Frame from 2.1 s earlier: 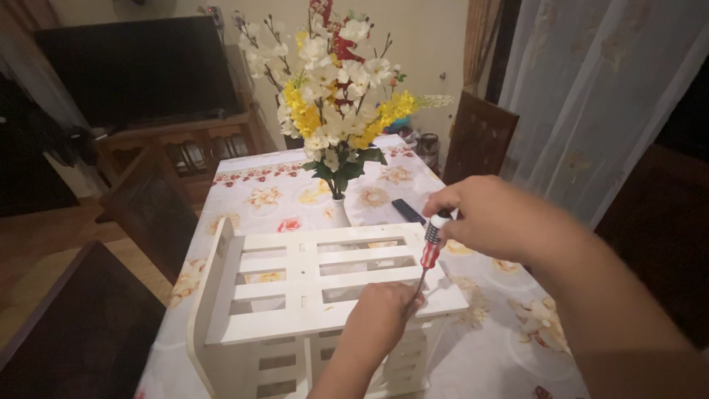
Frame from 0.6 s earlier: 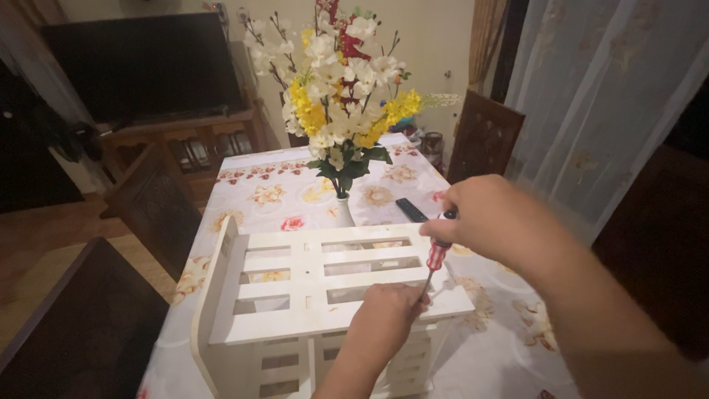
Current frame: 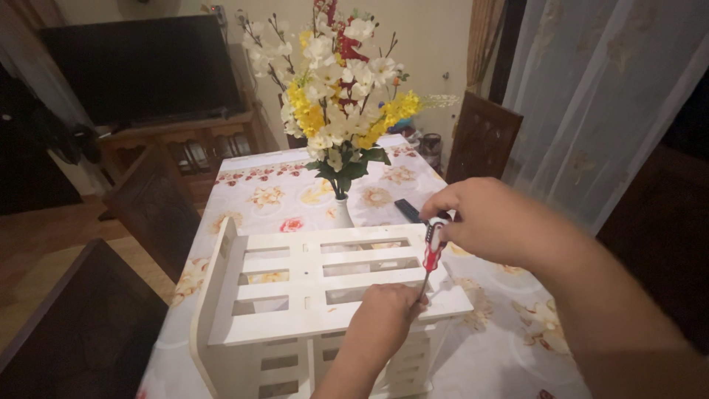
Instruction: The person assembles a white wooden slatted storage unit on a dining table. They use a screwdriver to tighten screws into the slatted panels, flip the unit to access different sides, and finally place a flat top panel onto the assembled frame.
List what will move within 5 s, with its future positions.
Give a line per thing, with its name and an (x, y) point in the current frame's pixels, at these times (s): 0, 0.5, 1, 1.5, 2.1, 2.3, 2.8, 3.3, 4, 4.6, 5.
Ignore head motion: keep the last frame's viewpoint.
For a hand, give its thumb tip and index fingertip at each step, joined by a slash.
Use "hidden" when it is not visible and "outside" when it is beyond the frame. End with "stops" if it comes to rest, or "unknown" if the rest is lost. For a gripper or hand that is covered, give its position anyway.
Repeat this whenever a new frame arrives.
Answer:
flag-patterned screwdriver: (432, 253) (432, 250) (434, 256) (433, 253) (433, 254) (432, 256) (434, 245) (402, 183) (401, 189) (396, 188) (397, 177)
left hand: (424, 308)/(420, 305) (424, 307)/(421, 304) (426, 307)/(422, 303) (425, 306)/(422, 303) (424, 306)/(421, 302) (424, 307)/(421, 304) (432, 305)/(427, 302) (395, 228)/(397, 221) (397, 237)/(396, 231) (397, 235)/(392, 231) (394, 235)/(390, 233)
right hand: (438, 236)/(423, 214) (420, 228)/(446, 207) (420, 224)/(466, 227) (436, 241)/(432, 220) (423, 248)/(408, 195) (435, 240)/(427, 219) (410, 213)/(440, 200) (407, 152)/(403, 138) (401, 160)/(400, 148) (401, 144)/(395, 164) (375, 153)/(398, 145)

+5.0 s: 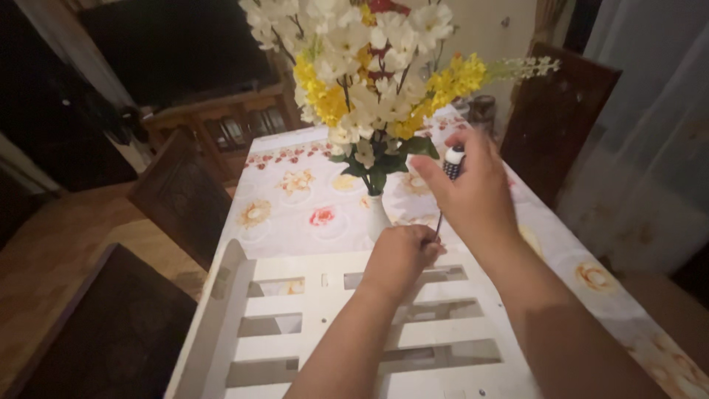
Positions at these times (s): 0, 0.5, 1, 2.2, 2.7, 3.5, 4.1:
flag-patterned screwdriver: (449, 183) (433, 204) (431, 194) (450, 198) (455, 197) (460, 192) (444, 199)
right hand: (419, 160)/(452, 145) (430, 192)/(418, 184) (416, 169)/(454, 174) (460, 177)/(438, 185) (440, 162)/(477, 160) (446, 161)/(482, 158) (424, 174)/(468, 175)

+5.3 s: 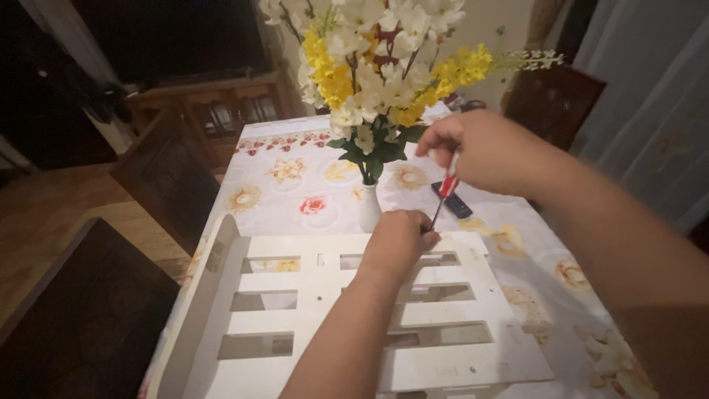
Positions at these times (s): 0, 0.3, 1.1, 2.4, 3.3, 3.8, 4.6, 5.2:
right hand: (457, 160)/(420, 154) (434, 146)/(469, 143) (446, 158)/(470, 159) (445, 157)/(416, 135) (421, 160)/(451, 124) (455, 164)/(427, 165) (484, 153)/(442, 151) (462, 156)/(422, 144)

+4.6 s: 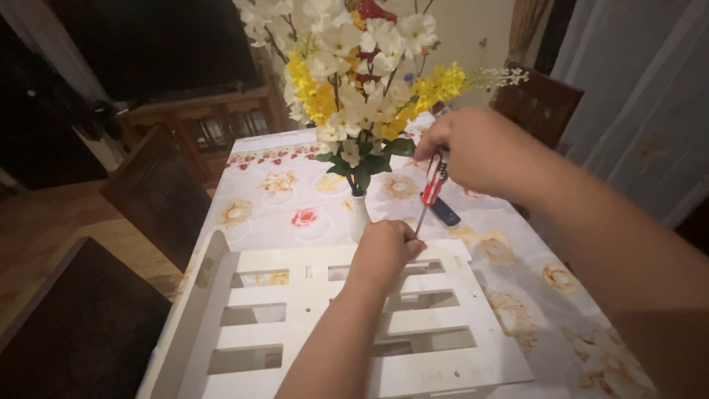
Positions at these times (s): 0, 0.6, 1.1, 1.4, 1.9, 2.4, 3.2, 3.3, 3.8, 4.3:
right hand: (461, 163)/(422, 162) (440, 168)/(402, 157) (435, 179)/(423, 152) (428, 141)/(482, 159) (429, 167)/(442, 162) (441, 172)/(429, 155) (440, 177)/(425, 157) (438, 170)/(434, 148) (421, 188)/(412, 155) (420, 150)/(477, 162)

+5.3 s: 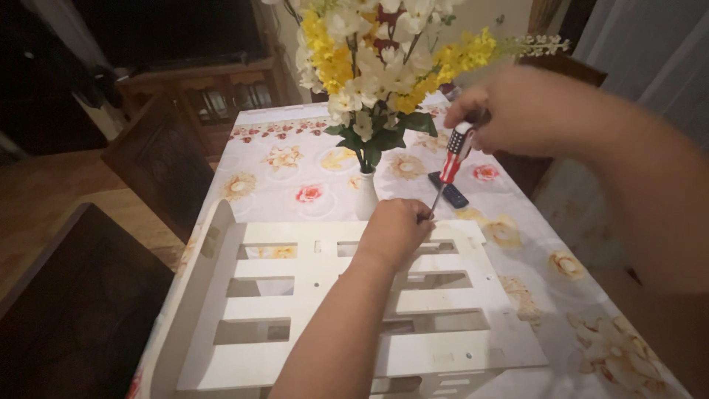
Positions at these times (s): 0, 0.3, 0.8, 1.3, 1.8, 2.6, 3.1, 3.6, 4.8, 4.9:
right hand: (483, 147)/(459, 125) (442, 133)/(485, 136) (462, 149)/(444, 122) (446, 120)/(499, 140) (441, 127)/(495, 137) (439, 125)/(493, 148) (441, 137)/(476, 126) (458, 141)/(442, 115) (454, 131)/(505, 138) (454, 137)/(513, 145)

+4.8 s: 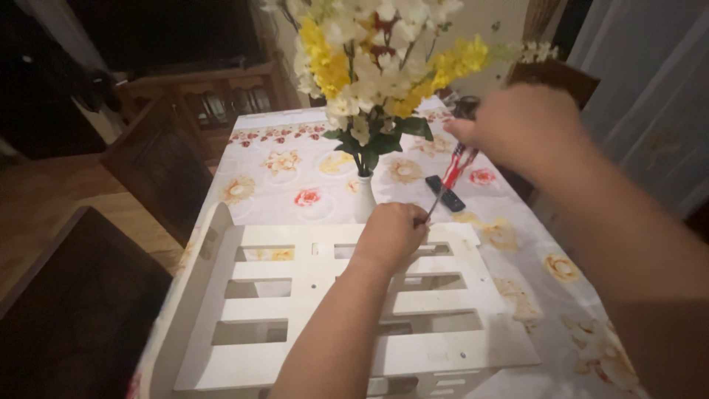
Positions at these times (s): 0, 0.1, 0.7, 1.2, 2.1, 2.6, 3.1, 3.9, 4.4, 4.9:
flag-patterned screwdriver: (453, 173) (457, 177) (482, 230) (225, 364) outside outside outside outside hidden hidden
white slatted storage unit: (337, 305) (337, 305) (337, 305) (337, 305) (337, 305) (337, 305) (337, 305) (369, 306) (348, 328) (356, 334)
left hand: (426, 228)/(427, 221) (426, 226)/(428, 222) (405, 242)/(403, 236) outside outside outside outside outside outside (228, 376)/(224, 378)
right hand: (449, 136)/(498, 142) (449, 142)/(506, 150) (499, 232)/(507, 207) (281, 340)/(267, 295) outside outside outside (461, 373)/(474, 358) (475, 349)/(483, 338) (467, 314)/(478, 321)

